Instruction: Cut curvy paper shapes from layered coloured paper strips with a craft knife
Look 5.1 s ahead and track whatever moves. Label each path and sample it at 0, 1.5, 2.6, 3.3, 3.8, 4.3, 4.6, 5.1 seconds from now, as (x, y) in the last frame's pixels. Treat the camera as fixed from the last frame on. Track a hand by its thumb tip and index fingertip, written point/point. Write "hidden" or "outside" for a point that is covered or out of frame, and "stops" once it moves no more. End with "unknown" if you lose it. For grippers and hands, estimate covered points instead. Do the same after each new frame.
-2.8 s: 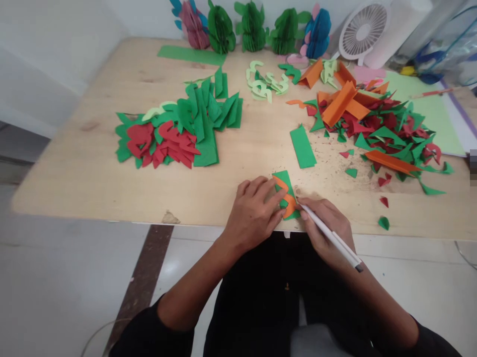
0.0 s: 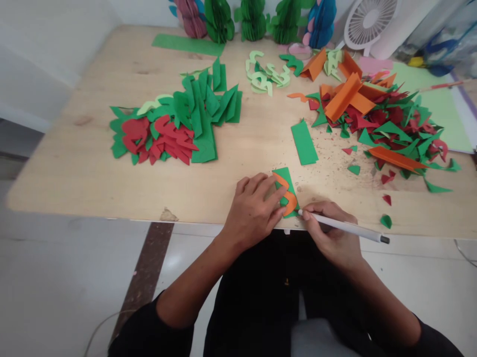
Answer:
white pen-shaped tool with dark end: (342, 226) (344, 222) (345, 225) (344, 225) (345, 227) (342, 230) (340, 232) (332, 236)
right hand: (306, 213)/(303, 215) (310, 208)/(308, 210) (310, 209)/(307, 211) (309, 209)/(307, 211) (309, 211)/(307, 214) (307, 213)/(305, 218) (304, 215)/(302, 219) (297, 219)/(294, 224)

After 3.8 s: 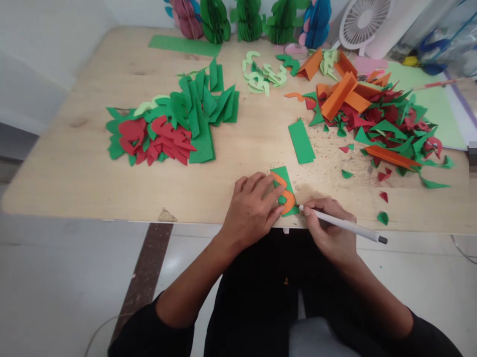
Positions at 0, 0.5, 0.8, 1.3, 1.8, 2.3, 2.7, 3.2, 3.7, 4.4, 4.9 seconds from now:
white pen-shaped tool with dark end: (342, 224) (340, 226) (338, 228) (330, 233) (329, 232) (336, 229) (341, 224) (342, 220) (343, 228) (341, 226) (345, 228)
right hand: (307, 208)/(305, 212) (304, 211)/(303, 215) (302, 212)/(300, 217) (295, 217)/(293, 222) (294, 217)/(293, 222) (300, 214)/(299, 219) (306, 209)/(304, 214) (307, 204)/(305, 207) (308, 210)/(305, 212) stops

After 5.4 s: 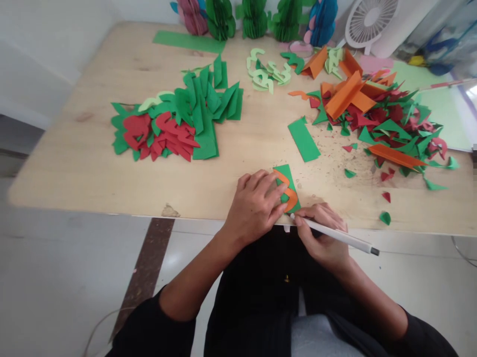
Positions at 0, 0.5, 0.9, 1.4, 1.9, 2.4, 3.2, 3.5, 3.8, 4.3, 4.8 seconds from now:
white pen-shaped tool with dark end: (333, 233) (331, 233) (341, 233) (322, 238) (321, 241) (320, 240) (328, 232) (330, 214) (323, 212) stops
right hand: (299, 216)/(297, 222) (297, 215)/(295, 222) (304, 212)/(300, 213) (299, 212)/(289, 200) (300, 214)/(291, 203) (300, 214)/(291, 202) (301, 209)/(293, 203) (296, 201)/(294, 199) (291, 199)/(290, 200) stops

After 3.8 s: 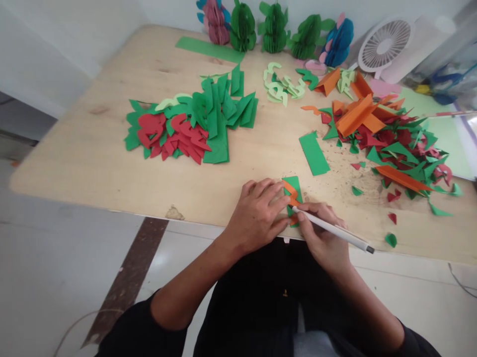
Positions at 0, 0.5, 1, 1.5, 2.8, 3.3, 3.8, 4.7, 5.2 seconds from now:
white pen-shaped tool with dark end: (332, 229) (329, 229) (329, 230) (336, 233) (342, 236) (342, 237) (343, 239) (338, 239) (336, 239)
right hand: (300, 213)/(299, 214) (299, 212)/(297, 213) (300, 212)/(297, 213) (305, 215)/(303, 215) (308, 218)/(306, 219) (308, 218)/(307, 220) (308, 220)/(306, 223) (304, 222)/(302, 226) (302, 224)/(299, 227)

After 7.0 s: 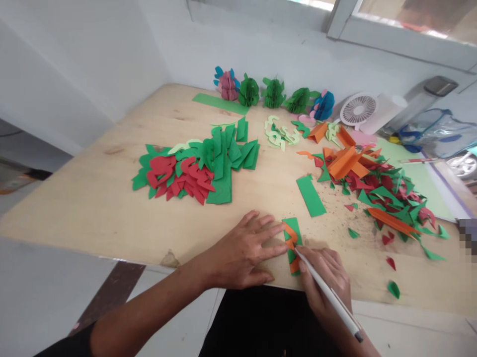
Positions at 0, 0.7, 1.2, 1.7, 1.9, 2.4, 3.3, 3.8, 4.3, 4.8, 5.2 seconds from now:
white pen-shaped tool with dark end: (327, 292) (327, 255) (322, 252) (321, 253) (322, 254) (321, 256) (321, 254) (322, 254) (321, 255) (327, 261) (320, 256)
right hand: (303, 264)/(294, 254) (297, 240)/(293, 236) (295, 238)/(291, 236) (295, 239)/(290, 237) (296, 239)/(291, 237) (296, 240)/(291, 238) (296, 240)/(291, 238) (295, 238)/(291, 238) (295, 240)/(291, 238) (301, 244)/(295, 242) (295, 241)/(290, 238)

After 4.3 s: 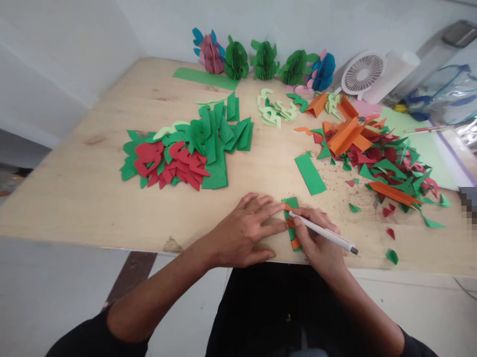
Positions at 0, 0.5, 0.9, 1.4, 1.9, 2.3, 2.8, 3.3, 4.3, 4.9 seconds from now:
white pen-shaped tool with dark end: (322, 231) (328, 236) (321, 232) (326, 239) (331, 243) (330, 235) (328, 236) (329, 235) (334, 235) (334, 237)
right hand: (295, 218)/(291, 217) (301, 222)/(296, 220) (295, 219)/(290, 217) (300, 224)/(295, 223) (304, 227)/(298, 224) (298, 224)/(294, 225) (299, 225)/(293, 223) (299, 225)/(295, 224) (303, 222)/(299, 222) (304, 224)/(301, 224)

